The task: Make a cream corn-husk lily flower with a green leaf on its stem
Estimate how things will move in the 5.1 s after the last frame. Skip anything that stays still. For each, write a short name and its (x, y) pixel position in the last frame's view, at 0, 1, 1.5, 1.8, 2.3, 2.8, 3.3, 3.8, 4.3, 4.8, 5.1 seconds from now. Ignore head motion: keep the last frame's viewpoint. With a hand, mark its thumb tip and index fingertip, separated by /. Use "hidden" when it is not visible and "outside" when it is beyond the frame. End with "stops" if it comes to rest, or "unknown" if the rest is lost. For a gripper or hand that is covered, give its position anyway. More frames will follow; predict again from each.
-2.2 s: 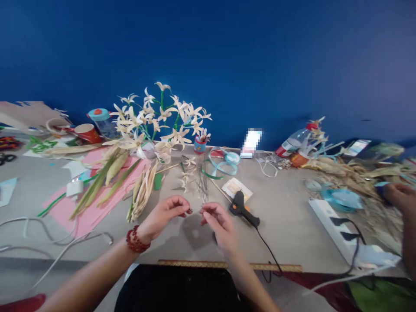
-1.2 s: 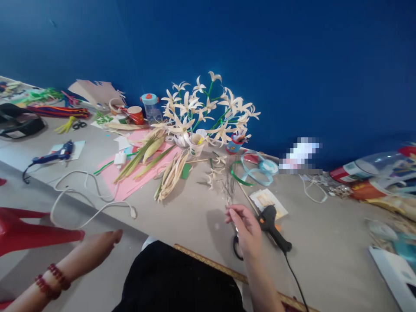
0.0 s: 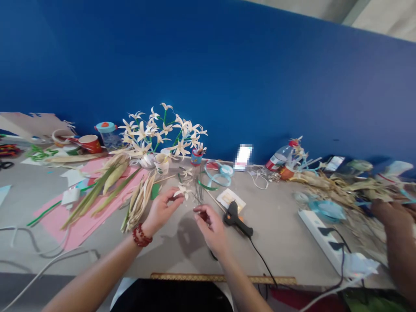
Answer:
cream corn-husk lily flower: (183, 192) (180, 191) (159, 178) (171, 189) (181, 200) (182, 219) (189, 214) (198, 209) stops
left hand: (182, 198)/(182, 200) (181, 197)/(180, 201) (165, 186)/(162, 186) (174, 195)/(173, 195) (179, 204)/(179, 205) (176, 217)/(177, 219) (206, 218)/(205, 210) (216, 237)/(214, 251) (233, 245)/(245, 253) (214, 235)/(222, 240) (190, 209)/(191, 210)
right hand: (197, 215)/(196, 212) (188, 202)/(188, 203) outside unknown

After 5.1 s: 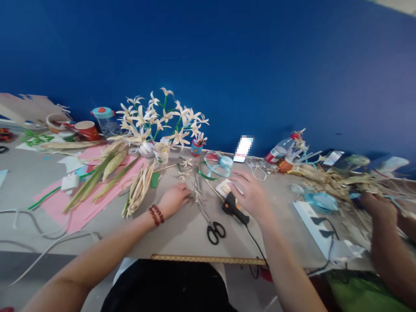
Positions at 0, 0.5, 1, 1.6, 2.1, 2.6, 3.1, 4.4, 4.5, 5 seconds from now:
cream corn-husk lily flower: (196, 196) (194, 197) (194, 194) (187, 192) (184, 189) (182, 193) (181, 196) (182, 216) (183, 215) (178, 204)
green ribbon strip: (207, 177) (207, 177) (207, 177) (207, 177) (206, 162) (196, 204) (189, 227) (195, 226) (196, 230) (184, 231)
left hand: (189, 196)/(190, 197) (194, 201)/(195, 203) (194, 202)/(195, 200) (184, 199)/(186, 202) (182, 194)/(183, 199) (183, 197)/(181, 199) (179, 203)/(178, 205) (182, 223)/(180, 226) (182, 221)/(181, 225) (178, 212)/(178, 214)
right hand: (231, 184)/(227, 180) (198, 209)/(196, 201) (194, 207)/(193, 209) (209, 195)/(207, 193) (213, 168)/(212, 170) (201, 213)/(196, 197) (194, 250)/(189, 239) (206, 216)/(209, 217) (208, 217)/(211, 220) (228, 213)/(229, 205)

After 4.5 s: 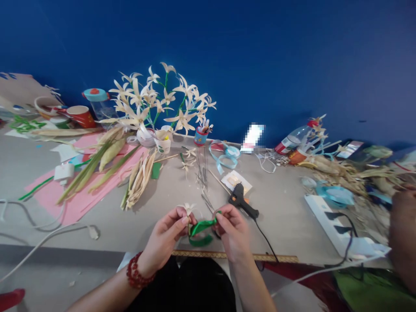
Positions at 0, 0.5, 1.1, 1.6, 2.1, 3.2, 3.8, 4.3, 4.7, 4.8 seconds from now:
cream corn-husk lily flower: (188, 210) (181, 198) (182, 191) (184, 191) stops
green ribbon strip: (203, 227) (190, 226) (188, 222) (191, 223) (185, 221) stops
black hot glue gun: (241, 200) (241, 200) (240, 198) (279, 181) (240, 201) (208, 210) stops
left hand: (187, 217)/(185, 221) (182, 206)/(182, 208) (182, 198)/(183, 201) (184, 200)/(184, 201) stops
right hand: (216, 213)/(218, 215) (237, 207)/(238, 199) (242, 205)/(242, 198) (277, 185)/(269, 183) (237, 212)/(229, 211) (207, 219)/(205, 220) stops

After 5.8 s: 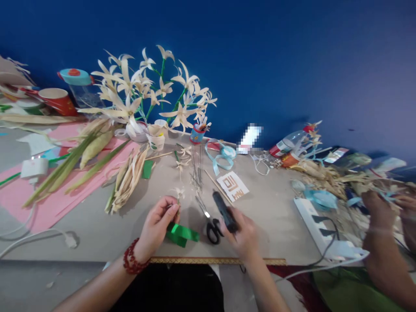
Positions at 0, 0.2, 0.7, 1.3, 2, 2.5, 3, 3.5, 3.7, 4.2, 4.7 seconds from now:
cream corn-husk lily flower: (179, 194) (180, 194) (176, 193) (179, 196) (186, 203) (187, 205) (187, 206) stops
green ribbon strip: (182, 234) (182, 232) (182, 232) (195, 255) (192, 222) (193, 216) (192, 214) (200, 219) (199, 220) (199, 218) (201, 210)
black hot glue gun: (225, 212) (238, 201) (238, 206) stops
left hand: (178, 204)/(178, 210) (178, 204)/(178, 209) (175, 203)/(174, 205) (178, 207)/(179, 210) (186, 216)/(186, 219) (187, 218)/(187, 222) stops
right hand: (223, 220)/(224, 210) (240, 211)/(241, 201) (199, 240)/(201, 217) (208, 225)/(209, 226) (193, 217)/(193, 219) (194, 215)/(196, 217) (194, 214)/(195, 217) (192, 215)/(195, 217) (192, 214)/(194, 215) (191, 217)/(198, 212) (197, 223)/(197, 221)

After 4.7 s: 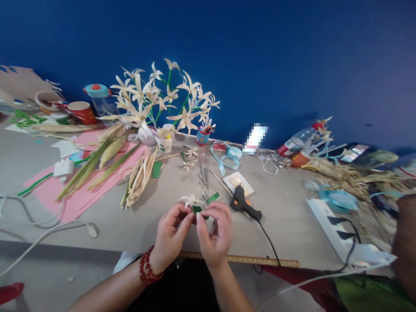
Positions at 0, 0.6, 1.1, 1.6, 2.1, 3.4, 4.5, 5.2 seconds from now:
green ribbon strip: (205, 204) (206, 200) (201, 194) (197, 193) (196, 208) (200, 204) (205, 206) (204, 203)
left hand: (192, 214)/(192, 218) (189, 216)/(192, 217) (188, 217)/(192, 215) (189, 217)/(192, 215) (192, 213)/(192, 217) (191, 213)/(194, 213) (195, 214)/(199, 213) (194, 207)/(196, 209)
right hand: (202, 216)/(202, 213) (198, 214)/(198, 213) (197, 215)/(198, 214) (198, 215)/(197, 215) (201, 213)/(202, 207) (197, 214)/(198, 208) (201, 214)/(201, 208) (210, 215)/(209, 206)

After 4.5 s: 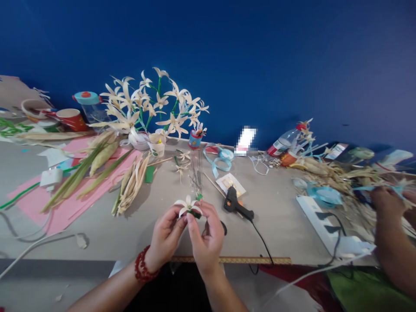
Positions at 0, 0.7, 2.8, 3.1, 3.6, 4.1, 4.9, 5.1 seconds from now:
cream corn-husk lily flower: (188, 206) (187, 200) (181, 191) (181, 190) (181, 190) (176, 187) (149, 178) (161, 175)
green ribbon strip: (196, 208) (196, 205) (198, 195) (197, 195) (197, 195) (193, 195) (164, 187) (170, 182)
smartphone with lit screen: (245, 141) (245, 141) (246, 141) (246, 140) (246, 140) (232, 163) (185, 240) (183, 241)
left hand: (187, 217)/(191, 215) (185, 210)/(188, 212) (183, 198)/(183, 203) (183, 198)/(183, 202) (182, 199)/(183, 202) (177, 198)/(177, 200) (155, 191)/(152, 191) (162, 188)/(160, 188)
right hand: (192, 216)/(192, 211) (201, 217)/(200, 207) (256, 130)/(256, 129) (257, 130)/(255, 133) (254, 135)/(253, 136) unknown

